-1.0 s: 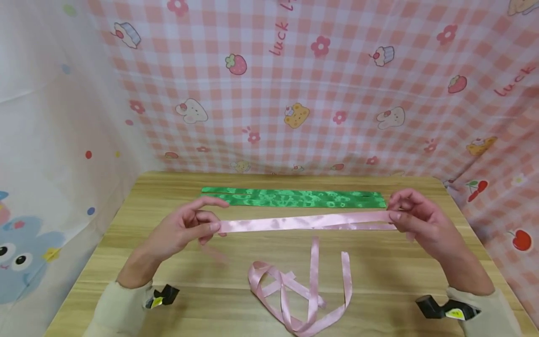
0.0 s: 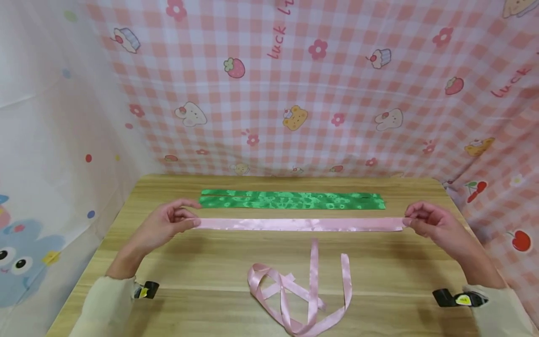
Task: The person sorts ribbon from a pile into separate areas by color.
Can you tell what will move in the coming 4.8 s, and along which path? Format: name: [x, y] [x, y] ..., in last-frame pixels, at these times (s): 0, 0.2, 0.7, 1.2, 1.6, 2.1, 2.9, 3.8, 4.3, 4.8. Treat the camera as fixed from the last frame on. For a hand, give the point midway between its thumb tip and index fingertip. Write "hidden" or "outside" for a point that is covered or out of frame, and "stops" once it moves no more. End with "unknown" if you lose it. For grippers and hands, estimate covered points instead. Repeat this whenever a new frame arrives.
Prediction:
pink satin ribbon: [300, 224] [299, 224] [297, 229] [296, 234] stops
pink satin ribbon: [284, 303] [284, 303] [284, 303] [284, 303] [284, 303] [284, 303] [284, 303] [284, 303] [284, 303] [280, 290]
left hand: [202, 212] [199, 213] [199, 219] [198, 223] [195, 222] [193, 220] [190, 221] [235, 230] [261, 262] [263, 264]
right hand: [398, 217] [396, 219] [391, 224] [393, 228] [397, 226] [399, 223] [398, 224] [348, 235] [288, 271] [278, 271]

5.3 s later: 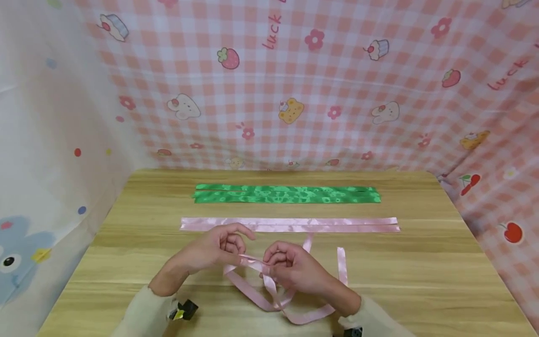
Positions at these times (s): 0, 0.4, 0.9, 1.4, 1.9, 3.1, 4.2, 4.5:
pink satin ribbon: [261, 267] [254, 261] [271, 253] [282, 255] [284, 267] [297, 232] [290, 225] [290, 227]
pink satin ribbon: [295, 316] [282, 307] [307, 286] [320, 281] [327, 280] stops
left hand: [250, 247] [238, 245] [245, 248] [243, 242] [241, 234] [230, 224] [186, 218] [181, 216]
right hand: [265, 263] [265, 262] [292, 260] [322, 255] [339, 257] [350, 220] [391, 219] [395, 220]

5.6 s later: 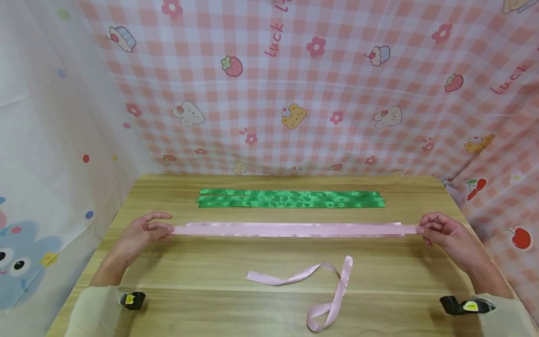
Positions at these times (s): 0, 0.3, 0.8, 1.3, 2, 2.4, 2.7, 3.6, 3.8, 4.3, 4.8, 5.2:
pink satin ribbon: [295, 230] [296, 237] [296, 242] stops
pink satin ribbon: [331, 285] [331, 285] [331, 285] [331, 285] [331, 285] [331, 285] [331, 285] [327, 277] [325, 273] [313, 253] [302, 244] [297, 241]
left hand: [176, 220] [182, 228] [186, 232] [186, 230] [191, 219] [256, 241] [282, 254] [290, 250] [285, 244] [259, 236] [223, 234] [208, 234]
right hand: [411, 225] [408, 231] [404, 235] [404, 234] [399, 226] [339, 246] [320, 254] [300, 257] [300, 256] [314, 243] [342, 238] [364, 233]

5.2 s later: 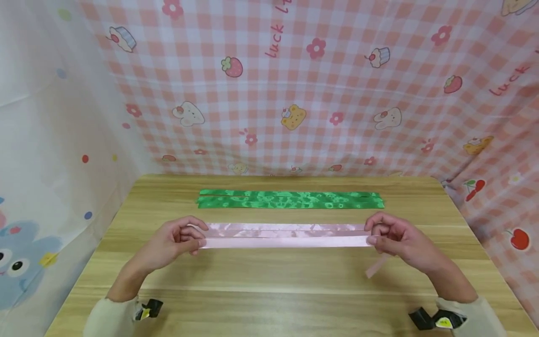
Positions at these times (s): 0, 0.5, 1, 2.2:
left hand: [208, 234] [190, 233] [180, 230] [177, 236]
right hand: [364, 233] [384, 234] [398, 236] [399, 239]

